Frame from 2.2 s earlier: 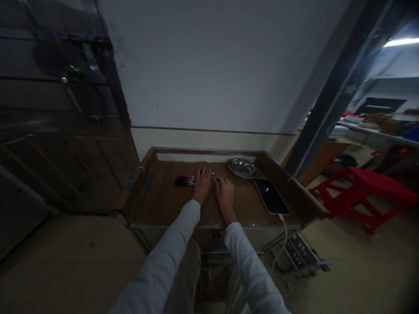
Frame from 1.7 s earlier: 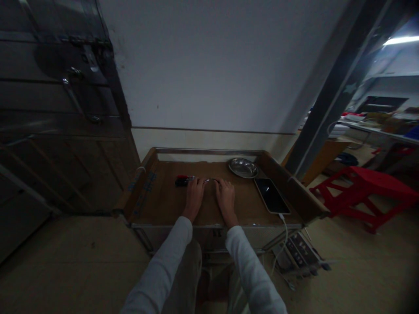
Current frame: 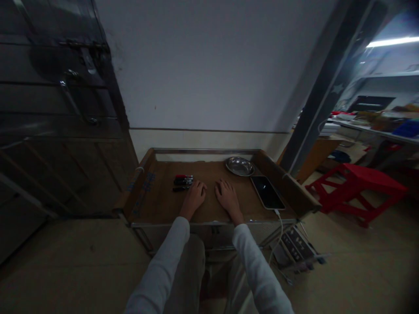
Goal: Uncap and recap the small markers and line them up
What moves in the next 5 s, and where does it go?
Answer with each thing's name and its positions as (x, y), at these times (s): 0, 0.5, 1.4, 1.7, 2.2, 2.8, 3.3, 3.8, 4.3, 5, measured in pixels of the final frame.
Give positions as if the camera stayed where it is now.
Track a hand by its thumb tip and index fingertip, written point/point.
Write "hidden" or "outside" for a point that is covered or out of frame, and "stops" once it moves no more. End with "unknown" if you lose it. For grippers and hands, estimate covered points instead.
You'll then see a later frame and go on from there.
small black marker: (181, 188) (181, 188) (190, 188) (205, 179) (203, 169) (205, 178) stops
small black marker: (183, 184) (183, 184) (183, 184) (183, 184) (183, 184) (183, 184) (183, 184) (183, 184) (186, 180) (206, 174)
left hand: (203, 191)/(207, 190) (203, 190)/(207, 190) (188, 191)/(188, 189) (202, 179)/(202, 176) (197, 164)/(197, 161) (201, 181)/(205, 179) (203, 180)/(203, 179) (184, 184)/(182, 180) (181, 187)/(182, 183) (209, 177)/(209, 170)
right hand: (217, 188)/(217, 182) (218, 188)/(217, 182) (208, 183)/(204, 181) (211, 176)/(208, 175) (212, 176)/(211, 174) (208, 184)/(205, 182) (212, 181)/(208, 182) (216, 181)/(211, 179) (215, 182)/(210, 181) (213, 177)/(209, 175)

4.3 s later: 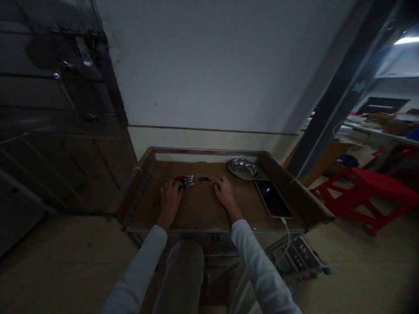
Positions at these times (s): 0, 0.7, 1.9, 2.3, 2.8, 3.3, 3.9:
small black marker: (185, 185) (208, 179) (206, 186) (207, 188) (208, 183) stops
small black marker: (186, 182) (186, 182) (186, 182) (186, 182) (186, 182) (184, 186) (205, 187)
left hand: (180, 189)/(182, 185) (210, 180)/(210, 172) (201, 182)/(202, 182) (206, 189)/(207, 188) (202, 185)/(204, 185) (186, 186)/(185, 183) (209, 185)/(208, 177)
right hand: (216, 185)/(211, 183) (215, 180)/(211, 177) (209, 189)/(205, 183) (212, 189)/(210, 188) (217, 187)/(212, 185) (213, 190)/(206, 185) (213, 184)/(208, 182)

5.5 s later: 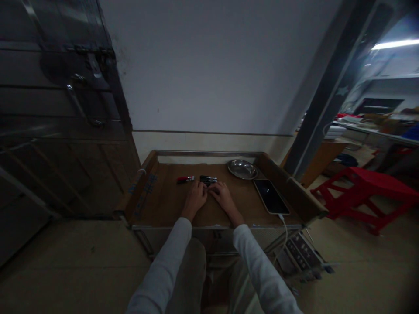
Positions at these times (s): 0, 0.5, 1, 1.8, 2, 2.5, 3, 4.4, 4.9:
small red marker: (186, 178) (186, 178) (186, 178) (186, 178) (186, 178) (186, 178) (186, 178) (187, 178) (209, 184)
small black marker: (186, 181) (186, 181) (187, 181) (211, 186) (208, 183) (210, 192) (207, 186) stops
left hand: (204, 191)/(206, 189) (202, 186)/(204, 185) (186, 185)/(184, 182) (210, 186)/(211, 179) (205, 183)/(204, 178) (203, 191)/(204, 190) (202, 187)/(204, 186) (187, 182)/(188, 177) (210, 187)/(212, 183)
right hand: (210, 191)/(209, 189) (217, 187)/(212, 187) (218, 187)/(214, 187) (214, 186)/(210, 188) (216, 185)/(213, 183) (221, 183)/(222, 181) (209, 192)/(207, 189) (214, 192)/(207, 189) (221, 182)/(216, 180)

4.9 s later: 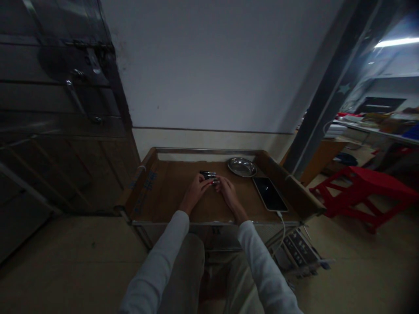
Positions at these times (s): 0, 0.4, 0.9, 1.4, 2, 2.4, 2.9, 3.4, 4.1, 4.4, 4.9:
left hand: (209, 184)/(212, 180) (207, 182)/(210, 173) (201, 179)/(200, 174) (205, 189)/(205, 188) (202, 186)/(204, 186) (204, 187)/(204, 187) (191, 182)/(191, 178) (187, 180)/(190, 177) (189, 182)/(191, 179) (201, 187)/(204, 186) (202, 180)/(202, 179)
right hand: (220, 179)/(215, 177) (217, 183)/(214, 181) (217, 184)/(215, 180) (223, 180)/(225, 178) (210, 189)/(208, 188) (214, 187)/(210, 187) (224, 185)/(222, 180) (222, 185)/(222, 177) (221, 185)/(219, 177) (221, 185)/(219, 178) (213, 188)/(212, 187)

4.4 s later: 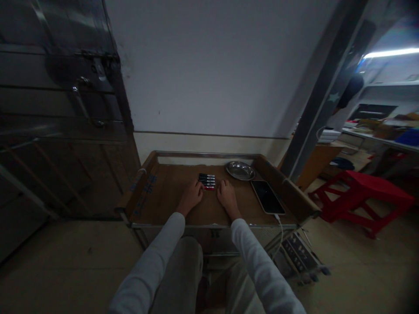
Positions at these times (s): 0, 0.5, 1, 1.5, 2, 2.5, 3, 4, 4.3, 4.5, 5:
small red marker: (208, 188) (206, 187) (205, 186) (204, 185) (206, 184) (206, 183) (189, 177) (185, 180) stops
left hand: (200, 190)/(204, 189) (201, 182)/(202, 182) (201, 182)/(203, 181) (202, 182)/(204, 182) (205, 186)/(205, 184) (205, 184)/(204, 184) (192, 179)/(192, 179) (203, 187)/(204, 187) (203, 186)/(206, 184) (206, 188)/(207, 183) (204, 185)/(205, 183)
right hand: (220, 188)/(218, 182) (212, 191)/(211, 190) (212, 184)/(212, 183) (211, 183)/(208, 182) (214, 182)/(211, 181) (217, 182)/(215, 181) (212, 186)/(207, 178) (210, 186)/(209, 187) (209, 186)/(206, 186) (213, 184)/(211, 183) (216, 183)/(214, 182)

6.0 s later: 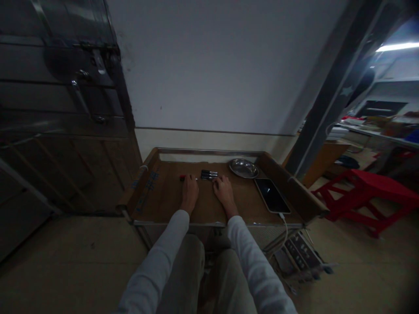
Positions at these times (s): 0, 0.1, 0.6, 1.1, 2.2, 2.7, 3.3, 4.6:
small black marker: (209, 174) (209, 174) (209, 174) (209, 174) (209, 174) (209, 174) (211, 174) (188, 183)
small black marker: (209, 177) (209, 177) (209, 178) (210, 180) (208, 182) (191, 180) (187, 182) (187, 182)
left hand: (194, 182)/(198, 179) (199, 182)/(202, 180) (205, 181)/(204, 181) (206, 182)/(207, 182) (210, 184)/(210, 180) (194, 183)/(194, 181) (206, 181)/(207, 180) (211, 181)/(214, 174)

